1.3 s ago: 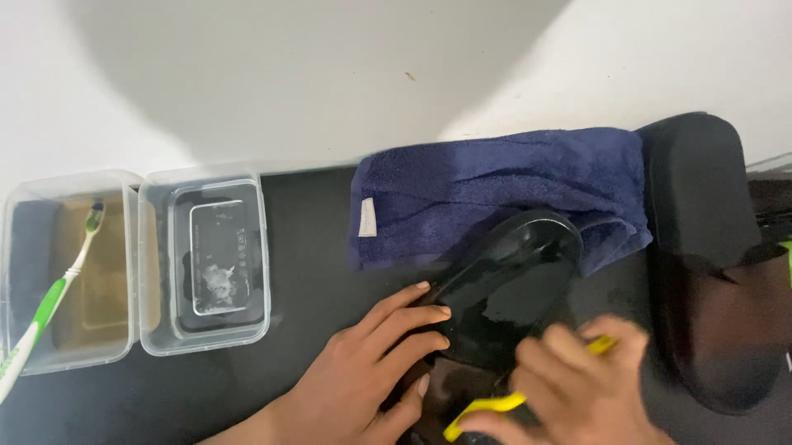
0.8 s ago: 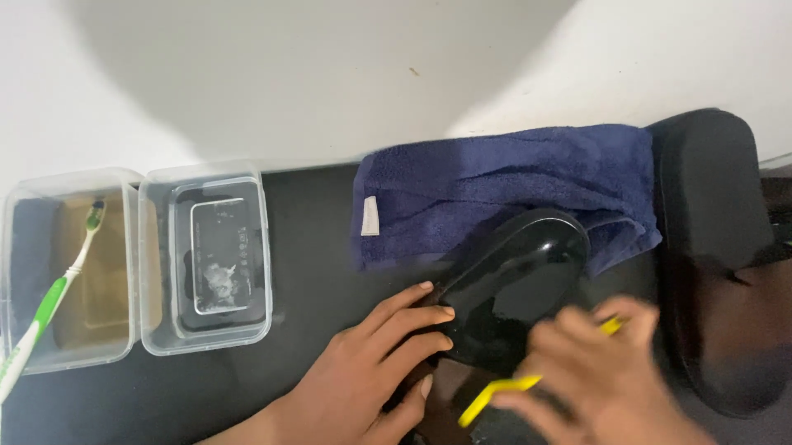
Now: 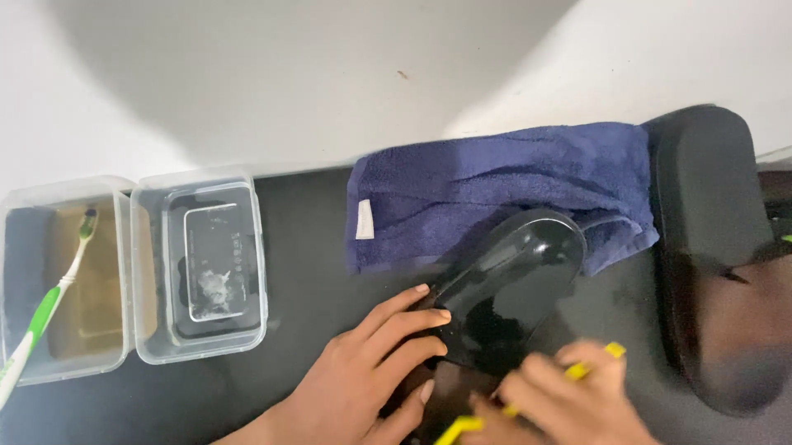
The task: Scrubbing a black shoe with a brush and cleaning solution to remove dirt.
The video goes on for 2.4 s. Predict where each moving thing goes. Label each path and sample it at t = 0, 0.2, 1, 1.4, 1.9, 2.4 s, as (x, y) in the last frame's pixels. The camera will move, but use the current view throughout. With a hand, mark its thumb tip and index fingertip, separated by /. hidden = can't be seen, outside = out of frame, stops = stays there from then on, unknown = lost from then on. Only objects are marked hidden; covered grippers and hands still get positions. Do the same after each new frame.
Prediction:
yellow toothbrush: (530, 398) (588, 322) (570, 350) (600, 341) (529, 400) (540, 391)
right hand: (486, 389)/(497, 403) (517, 344)/(543, 337) (506, 353)/(513, 356) (534, 343)/(550, 361) (500, 388)/(499, 400) (489, 387)/(483, 391)

